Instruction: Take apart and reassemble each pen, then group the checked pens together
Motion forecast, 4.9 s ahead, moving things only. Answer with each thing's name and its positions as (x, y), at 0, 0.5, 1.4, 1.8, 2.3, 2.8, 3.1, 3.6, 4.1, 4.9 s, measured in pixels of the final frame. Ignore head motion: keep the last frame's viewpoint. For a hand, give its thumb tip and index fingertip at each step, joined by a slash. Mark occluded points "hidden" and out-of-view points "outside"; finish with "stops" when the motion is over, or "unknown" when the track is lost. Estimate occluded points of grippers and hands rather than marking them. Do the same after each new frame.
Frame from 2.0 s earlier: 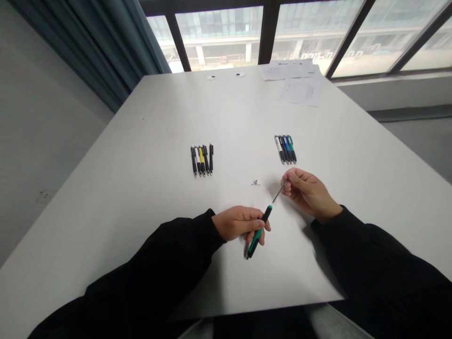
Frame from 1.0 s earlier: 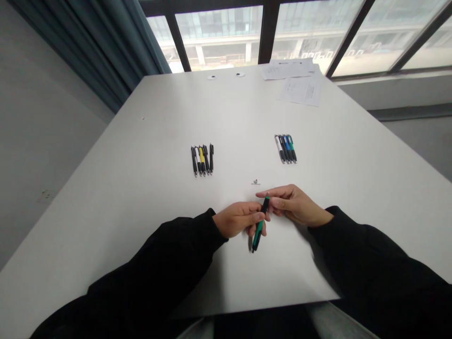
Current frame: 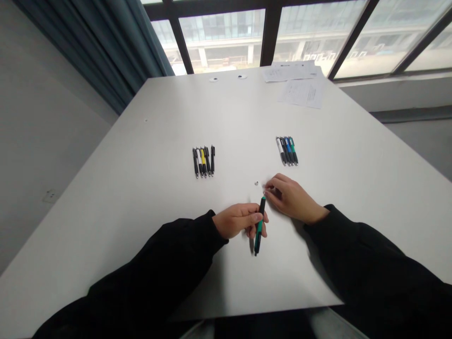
right hand: (268, 192)/(266, 192) (273, 191)/(272, 184) (274, 191)/(272, 191) (272, 188)/(269, 185) (271, 189)/(267, 186) (270, 192)/(268, 193) (270, 190)/(270, 194) (271, 190)/(266, 191) (268, 200)/(262, 198) (270, 201)/(269, 200)

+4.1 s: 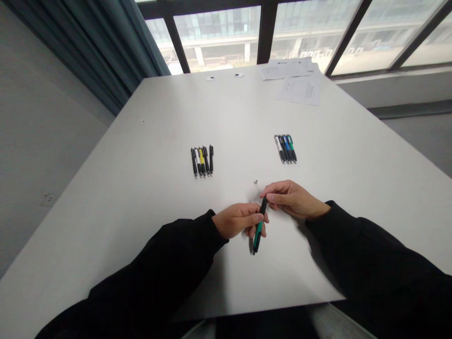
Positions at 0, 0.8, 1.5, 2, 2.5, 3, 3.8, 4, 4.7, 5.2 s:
silver pen tip cone: (256, 182) (256, 182) (256, 182) (261, 186) (267, 190) (267, 194) (271, 199) (271, 200) (269, 199) hidden
right hand: (267, 199)/(261, 197) (269, 200)/(268, 199) (268, 199)/(268, 199) (257, 188)/(251, 188) (269, 191)/(265, 184) (268, 196)/(264, 191) (266, 201)/(276, 207) (271, 188)/(268, 203) (268, 191)/(269, 202) (261, 198)/(276, 208)

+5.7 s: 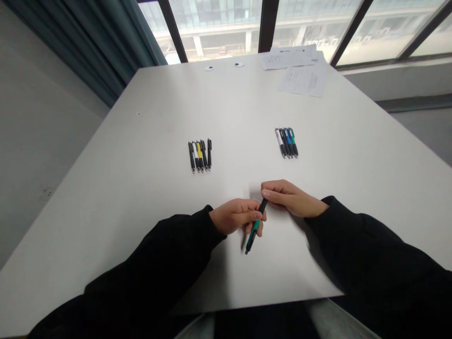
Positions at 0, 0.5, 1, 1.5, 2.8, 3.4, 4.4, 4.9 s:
green pen with black grip: (256, 225) (256, 225) (257, 229) (250, 191) (260, 205) (250, 182) (274, 144) (276, 142)
silver pen tip cone: hidden hidden hidden (227, 194) (255, 234) hidden hidden hidden
left hand: (267, 216)/(264, 222) (268, 216)/(263, 222) (269, 221)/(265, 225) (252, 196)/(252, 188) (262, 219)/(263, 206) (257, 196)/(251, 188) (260, 187)/(260, 189) (265, 189)/(260, 190)
right hand: (260, 194)/(276, 204) (262, 192)/(268, 204) (261, 197)/(276, 206) (267, 190)/(266, 187) (261, 188)/(261, 178) (253, 203)/(267, 203) (276, 158)/(282, 165) (277, 156)/(284, 164)

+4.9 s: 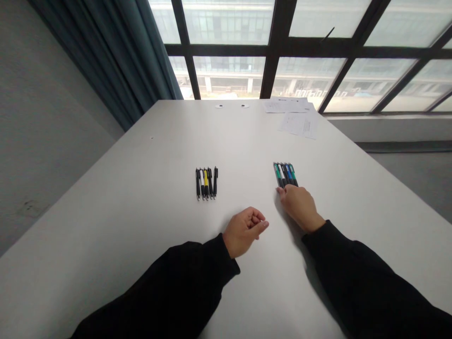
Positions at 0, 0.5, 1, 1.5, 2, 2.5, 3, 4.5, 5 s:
black click pen: (210, 183) (210, 183) (210, 183) (209, 177) (252, 205) (248, 201) (250, 196) (250, 200) (259, 223)
left hand: (270, 222)/(264, 223) (225, 194)/(217, 189) (219, 188)/(213, 188) (220, 187)/(213, 185) (239, 210)/(237, 213) (235, 206)/(233, 202) (232, 200)/(231, 198) (229, 197)/(231, 212) (256, 251)/(267, 236)
right hand: (279, 188)/(285, 196) (274, 197)/(284, 207) (270, 200)/(280, 208) (266, 205)/(277, 212) (270, 201)/(267, 190) (272, 204)/(272, 199) (272, 200)/(273, 199) (274, 196)/(278, 212) (273, 195)/(271, 209)

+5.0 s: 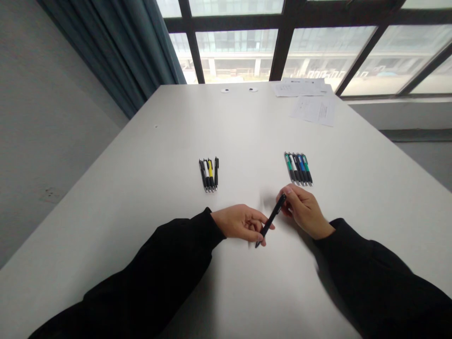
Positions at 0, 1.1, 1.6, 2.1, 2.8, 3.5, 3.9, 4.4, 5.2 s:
black click pen: (271, 219) (239, 221) (240, 206) (238, 209) (237, 207) (238, 205) (235, 199) (232, 199) (230, 197)
left hand: (267, 247)/(277, 231) (264, 217)/(253, 222) (259, 203)/(249, 225) (261, 209)/(259, 221) (258, 205)/(259, 217) (261, 207)/(267, 208) (257, 199)/(260, 204) (257, 204)/(258, 206) (252, 199)/(254, 200)
right hand: (285, 188)/(282, 203) (266, 206)/(270, 226) (262, 217)/(268, 216) (267, 208)/(266, 220) (267, 208)/(265, 214) (267, 209)/(267, 215) (267, 210)/(270, 210) (266, 213)/(269, 214) (272, 206)/(281, 215)

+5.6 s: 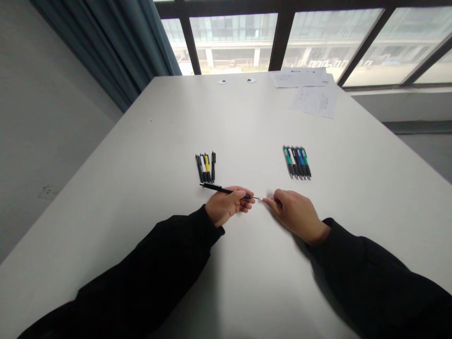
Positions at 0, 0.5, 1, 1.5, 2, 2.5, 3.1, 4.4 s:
black click pen: (227, 192) (230, 194) (222, 189) (223, 189) (223, 188) (223, 189) (225, 190) (216, 184)
thin ink refill: (256, 199) (259, 203) (254, 195) (254, 196) (255, 196) (255, 196) (264, 200) (267, 202)
left hand: (249, 193)/(251, 195) (252, 197)/(255, 200) (243, 189)/(245, 192) (245, 190)/(247, 193) (245, 190)/(247, 194) (245, 190)/(248, 193) (247, 190)/(251, 194) (235, 177)/(243, 185)
right hand: (265, 200)/(278, 206) (268, 209)/(265, 207) (277, 206)/(275, 206) (278, 207)/(276, 206) (277, 205)/(276, 204) (278, 205)/(280, 204) (278, 209)/(277, 208) (285, 206)/(285, 207)

